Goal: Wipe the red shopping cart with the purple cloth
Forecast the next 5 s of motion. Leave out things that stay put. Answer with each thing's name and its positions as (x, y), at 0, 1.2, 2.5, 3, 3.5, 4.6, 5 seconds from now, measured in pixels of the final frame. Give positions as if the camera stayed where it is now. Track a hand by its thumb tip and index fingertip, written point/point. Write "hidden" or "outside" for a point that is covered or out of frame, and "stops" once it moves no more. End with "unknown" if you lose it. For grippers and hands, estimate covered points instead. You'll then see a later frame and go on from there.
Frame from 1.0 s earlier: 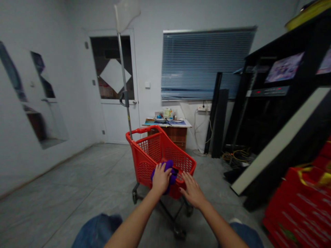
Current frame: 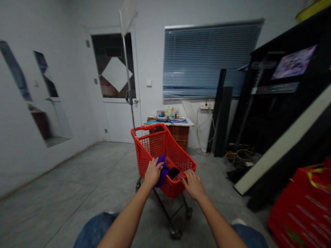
red shopping cart: (162, 160) (164, 159) (165, 161) (166, 159) (169, 159) stops
purple cloth: (160, 171) (155, 180) (165, 184) (155, 180) (159, 184) (148, 178) (154, 181)
left hand: (161, 166)/(163, 162) (155, 178)/(160, 174) (165, 179)/(166, 171) (160, 177)/(159, 169) (164, 177)/(164, 171) (155, 172)/(156, 168) (159, 175)/(161, 170)
right hand: (182, 177)/(183, 172) (178, 182)/(180, 174) (172, 184)/(174, 173) (171, 184)/(175, 174) (172, 187)/(175, 175) (173, 180)/(174, 169) (176, 176)/(175, 167)

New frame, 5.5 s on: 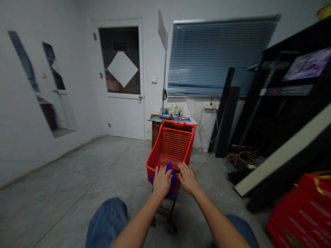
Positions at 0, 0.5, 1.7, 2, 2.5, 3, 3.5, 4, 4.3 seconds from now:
red shopping cart: (171, 156) (172, 155) (173, 152) (173, 153) (175, 152) (177, 153) (178, 154) (183, 155) (186, 156)
purple cloth: (165, 180) (162, 174) (158, 169) (165, 174) (154, 168) (164, 172) (152, 168) (157, 165) (159, 163)
left hand: (171, 174)/(172, 170) (171, 169)/(171, 166) (165, 162)/(165, 161) (171, 169)/(172, 165) (157, 162)/(158, 161) (170, 166)/(169, 161) (155, 161)/(156, 158) (159, 161)/(160, 155) (165, 161)/(165, 154)
right hand: (177, 173)/(177, 164) (177, 169)/(177, 162) (174, 166)/(176, 159) (176, 167)/(176, 161) (167, 169)/(169, 162) (175, 162)/(177, 156) stops

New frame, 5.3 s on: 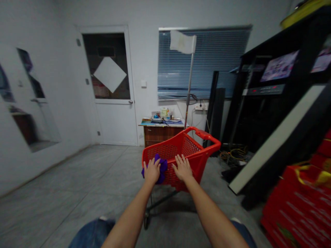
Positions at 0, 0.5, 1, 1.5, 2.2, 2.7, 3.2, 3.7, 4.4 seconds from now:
purple cloth: (156, 169) (164, 167) (158, 168) (151, 166) (157, 165) (155, 165) (169, 165) (180, 165) (174, 163)
left hand: (159, 164)/(159, 159) (171, 163)/(171, 157) (164, 162)/(163, 157) (158, 160)/(158, 157) (163, 159)/(163, 157) (159, 159)/(159, 156) (173, 161)/(174, 156) (182, 159)/(183, 155) (175, 155)/(177, 154)
right hand: (172, 163)/(176, 156) (172, 163)/(176, 156) (167, 163)/(172, 156) (174, 163)/(179, 155) (170, 164)/(176, 156) (188, 160)/(195, 152) (194, 160)/(199, 152) (190, 161)/(197, 152) (189, 162)/(197, 151)

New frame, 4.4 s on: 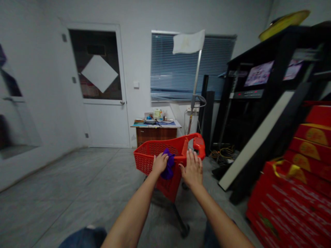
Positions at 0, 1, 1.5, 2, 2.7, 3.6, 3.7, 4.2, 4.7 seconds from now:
red shopping cart: (168, 164) (169, 163) (171, 161) (173, 160) (172, 160) (174, 160) (175, 160) (173, 161) (170, 160)
purple cloth: (167, 164) (164, 162) (154, 157) (156, 156) (156, 152) (156, 154) (160, 152) (159, 152) (150, 153)
left hand: (167, 156)/(169, 155) (168, 154)/(170, 154) (157, 148)/(161, 149) (158, 147)/(161, 148) (167, 157)/(170, 148) (165, 151)/(165, 146) (169, 152)/(169, 146) (168, 150)/(167, 145) (157, 148)/(158, 145)
right hand: (180, 163)/(188, 152) (178, 161)/(188, 151) (174, 159)/(180, 148) (169, 159)/(175, 148) (169, 156)/(171, 146) (176, 154)/(177, 147) (178, 154)/(177, 147) (179, 153)/(178, 147) (176, 153)/(175, 147)

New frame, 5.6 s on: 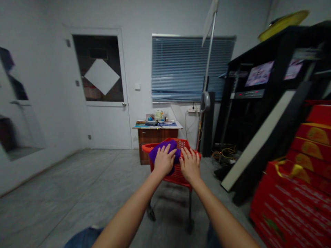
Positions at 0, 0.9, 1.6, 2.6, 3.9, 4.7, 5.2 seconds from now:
red shopping cart: (172, 162) (166, 162) (166, 163) (168, 163) (167, 166) (166, 169) (165, 169)
purple cloth: (164, 154) (149, 153) (150, 152) (154, 157) (140, 158) (149, 166) (149, 167)
left hand: (173, 155)/(175, 149) (151, 146)/(153, 144) (152, 146)/(153, 143) (155, 152)/(158, 149) (145, 163)/(147, 154) (160, 168)/(161, 159) (162, 165)/(160, 159)
right hand: (181, 158)/(181, 149) (176, 161)/(180, 150) (165, 166)/(171, 152) (171, 167)/(177, 154) (161, 160)/(161, 155) (166, 165)/(166, 161) (164, 169)/(166, 162)

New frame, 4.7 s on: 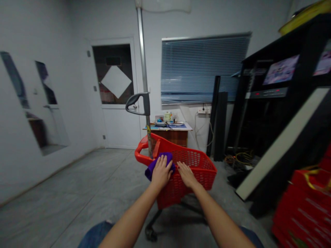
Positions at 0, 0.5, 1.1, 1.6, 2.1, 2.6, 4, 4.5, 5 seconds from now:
red shopping cart: (177, 170) (176, 170) (175, 170) (174, 169) (173, 170) (170, 167) (164, 164) (164, 164) (161, 164)
purple cloth: (160, 166) (160, 167) (156, 167) (149, 165) (150, 165) (156, 167) (157, 173) (161, 176) (166, 184)
left hand: (171, 169)/(172, 160) (173, 166)/(170, 160) (169, 165)/(169, 159) (163, 162)/(163, 158) (158, 159)/(158, 150) (162, 162)/(163, 156) (163, 166)/(163, 161) (166, 170)/(167, 163) (173, 178)/(175, 172)
right hand: (177, 167)/(177, 163) (175, 171)/(177, 163) (175, 172)/(178, 164) (172, 173)/(177, 165) (184, 179)/(191, 169) (179, 180)/(187, 170) (182, 192)/(184, 177) (182, 187)/(184, 175) (183, 179)/(184, 172)

